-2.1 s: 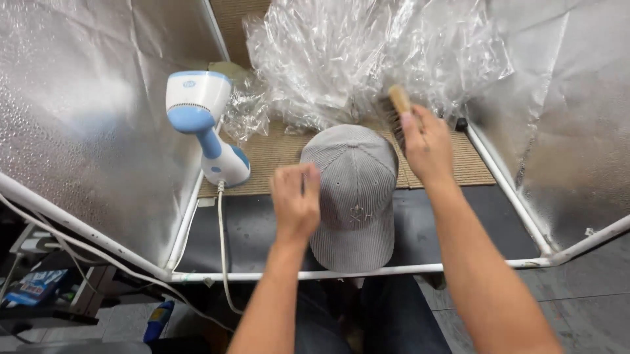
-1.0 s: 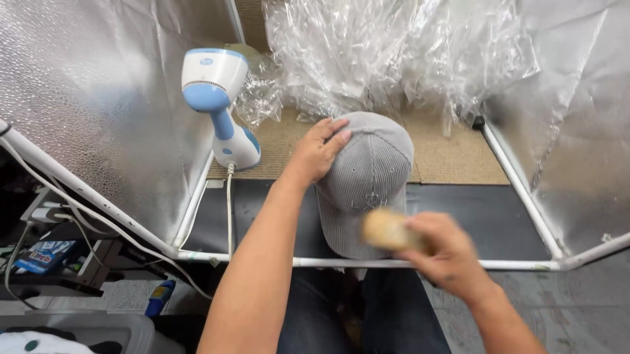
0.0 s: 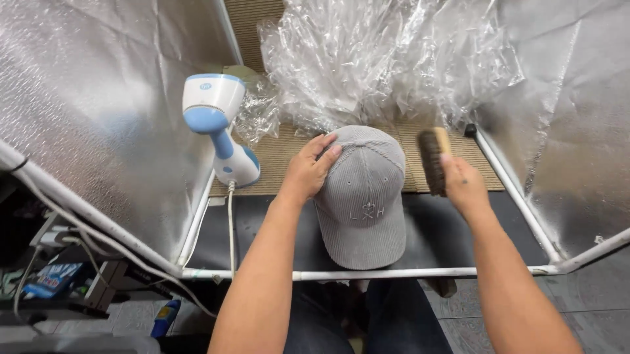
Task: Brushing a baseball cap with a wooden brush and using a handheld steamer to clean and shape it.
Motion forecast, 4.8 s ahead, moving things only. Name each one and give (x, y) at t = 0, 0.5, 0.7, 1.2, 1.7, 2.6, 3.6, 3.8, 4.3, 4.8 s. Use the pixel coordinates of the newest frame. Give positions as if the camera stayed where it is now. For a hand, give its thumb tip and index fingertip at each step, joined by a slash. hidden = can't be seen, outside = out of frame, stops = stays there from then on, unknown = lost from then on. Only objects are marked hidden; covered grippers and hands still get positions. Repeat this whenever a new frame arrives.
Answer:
gray corduroy baseball cap: (361, 195) (361, 194) (360, 194) (378, 180) (376, 183) (374, 179) (363, 187) stops
wooden brush with dark bristles: (435, 161) (457, 183) (462, 177) stops
white and blue handheld steamer: (219, 134) (219, 134) (219, 134) (219, 134) (219, 134) (237, 132) (264, 138) (274, 129) (292, 110) (252, 138)
left hand: (339, 146)/(335, 135) (322, 148)/(316, 142) (313, 151)/(308, 155) (316, 175)/(325, 188) (319, 175)/(327, 190) (248, 137)/(218, 121) (297, 144)/(286, 127) (298, 135)/(291, 120) (315, 121)/(309, 114) (274, 153)/(272, 146)
right hand: (445, 155)/(444, 164) (478, 167)/(484, 172) (401, 183)/(405, 176) (397, 127)/(390, 130) (390, 131)/(380, 135) (369, 136)/(377, 132) (370, 130)/(359, 129) (372, 130)/(363, 128) stops

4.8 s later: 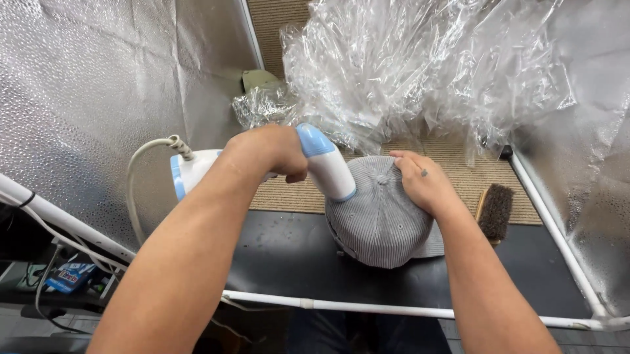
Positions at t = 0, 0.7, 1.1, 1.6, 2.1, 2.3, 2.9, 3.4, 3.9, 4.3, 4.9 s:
gray corduroy baseball cap: (382, 214) (382, 215) (382, 216) (384, 213) (381, 217) (381, 216) (384, 213) (383, 213) (393, 222) (392, 217) (401, 215)
white and blue handheld steamer: (266, 165) (288, 147) (309, 133) (253, 177) (315, 125) (314, 130) (261, 221) (267, 214) (291, 210) (274, 260) (341, 217)
left hand: (288, 180)/(287, 169) (311, 162)/(310, 152) (330, 152)/(324, 135) (284, 194)/(283, 172) (337, 139)/(336, 127) (331, 147)/(328, 138) (284, 225)/(282, 205) (291, 213)/(288, 201) (329, 196)/(316, 174) (288, 251)/(284, 223) (390, 205)/(390, 191)

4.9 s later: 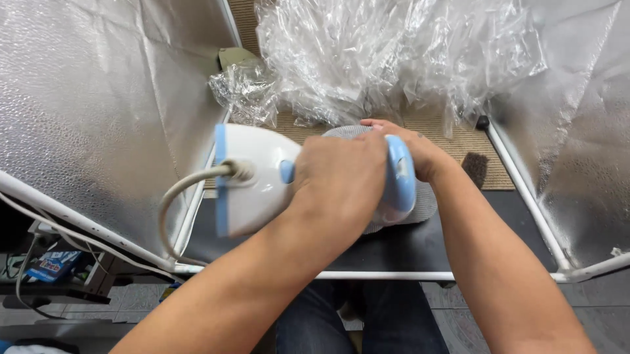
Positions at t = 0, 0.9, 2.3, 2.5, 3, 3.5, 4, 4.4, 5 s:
gray corduroy baseball cap: (379, 182) (366, 178) (366, 181) (362, 184) (356, 181) (357, 179) (359, 178) (360, 177) (379, 171)
white and blue handheld steamer: (313, 177) (291, 218) (241, 177) (263, 130) (276, 111) (266, 125) (229, 203) (287, 181) (312, 254)
left hand: (363, 166)/(364, 153) (330, 195)/(338, 171) (273, 177)/(262, 140) (289, 138)/(288, 119) (302, 121)/(297, 104) (281, 129)/(277, 121) (255, 204)/(254, 191) (305, 166)/(305, 151) (332, 244)/(340, 224)
right hand: (373, 127)/(360, 120) (380, 128)/(366, 121) (379, 128)/(360, 122) (383, 127)/(368, 127) (361, 147)/(385, 140) (367, 148)/(383, 139) (377, 146)/(393, 138) (390, 184)/(413, 170) (389, 125)/(376, 123)

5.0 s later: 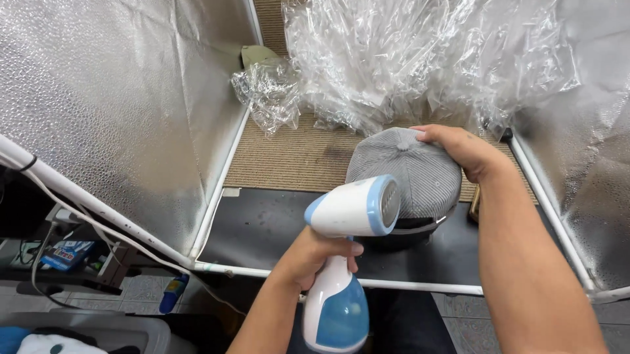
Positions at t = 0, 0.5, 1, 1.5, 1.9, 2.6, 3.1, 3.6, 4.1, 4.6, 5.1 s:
gray corduroy baseball cap: (406, 180) (412, 193) (413, 195) (414, 194) (413, 192) (412, 197) (412, 194) (412, 194) (414, 200) (412, 195) (411, 195)
white and blue handheld steamer: (338, 261) (341, 289) (344, 294) (300, 250) (300, 189) (323, 146) (288, 233) (297, 218) (327, 179) (297, 240) (299, 230)
left hand: (360, 252)/(365, 232) (362, 272)/(340, 253) (368, 273)/(352, 262) (345, 224)/(330, 223) (342, 185)/(330, 170) (362, 152)/(353, 121) (325, 225)/(316, 210) (327, 207)/(322, 200) (361, 168)/(353, 151) (341, 229)/(307, 203) (324, 217)/(326, 201)
right hand: (420, 135)/(405, 132) (397, 139)/(395, 145) (397, 138)/(396, 148) (400, 131)/(398, 141) (401, 123)/(399, 140) (406, 119)/(404, 147) (405, 118)/(404, 145) (405, 120)/(407, 145) (406, 120)/(408, 147) (407, 122)/(410, 148) (404, 122)/(422, 164)

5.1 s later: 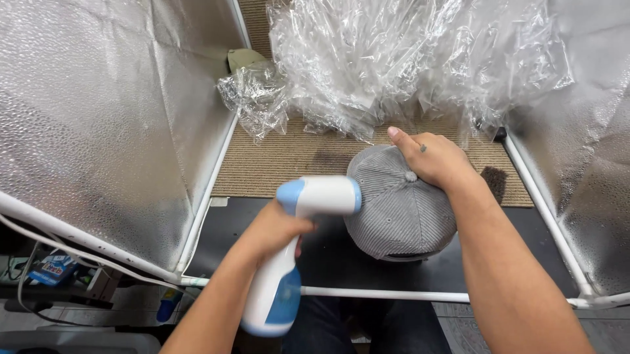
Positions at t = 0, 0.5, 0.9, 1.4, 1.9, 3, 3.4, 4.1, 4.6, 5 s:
gray corduroy baseball cap: (401, 203) (403, 204) (406, 202) (407, 207) (409, 207) (388, 179) (386, 204) (375, 215) (372, 218) (372, 221)
white and blue handheld steamer: (285, 243) (272, 256) (290, 263) (318, 221) (322, 233) (290, 263) (306, 236) (270, 231) (255, 206) (274, 169)
left hand: (311, 229)/(314, 211) (308, 253)/(294, 227) (315, 261)/(290, 240) (354, 204)/(353, 190) (353, 214)/(349, 207) (309, 247)/(306, 245) (323, 212)/(318, 203) (295, 215)/(279, 187) (308, 201)/(272, 167) (308, 171)/(292, 144)
right hand: (391, 128)/(412, 170) (393, 128)/(399, 155) (393, 126)/(405, 170) (394, 130)/(403, 158) (396, 131)/(408, 168) (446, 215)/(442, 194) (379, 267)/(371, 257) (373, 318)/(380, 336) (378, 148)/(379, 145) (386, 145)/(385, 150)

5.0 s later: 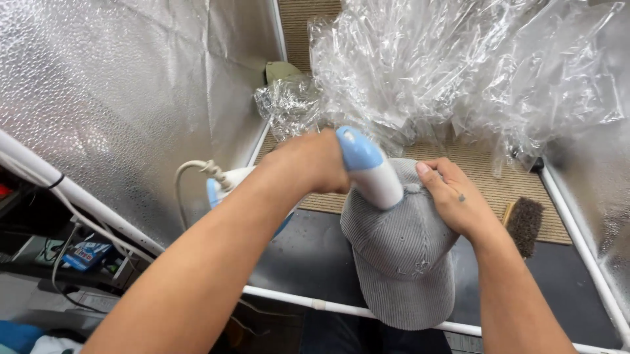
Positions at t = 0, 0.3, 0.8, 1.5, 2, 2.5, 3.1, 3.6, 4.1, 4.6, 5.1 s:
gray corduroy baseball cap: (401, 240) (402, 238) (405, 236) (403, 238) (405, 238) (404, 241) (405, 246) (412, 242) (415, 231) (406, 233) (398, 228)
white and blue handheld steamer: (307, 179) (314, 161) (275, 225) (296, 278) (296, 267) (283, 217) (312, 180) (341, 259) (346, 217) (303, 242) (348, 252)
left hand: (341, 183)/(326, 156) (351, 174)/(339, 149) (328, 213)/(309, 187) (321, 265)/(314, 262) (326, 257)/(316, 253) (316, 210)/(310, 202) (366, 179)/(343, 144) (364, 240)/(343, 219) (372, 198)/(356, 177) (351, 241)/(332, 211) (396, 238)/(407, 218)
right hand: (421, 164)/(418, 169) (424, 162)/(416, 172) (424, 165)/(418, 167) (425, 164)/(417, 168) (422, 166)/(415, 168) (423, 166)/(415, 168) (422, 173)/(415, 171) (451, 175)/(429, 178) (471, 182)/(448, 183) (418, 155)/(412, 151) (418, 154)/(409, 151)

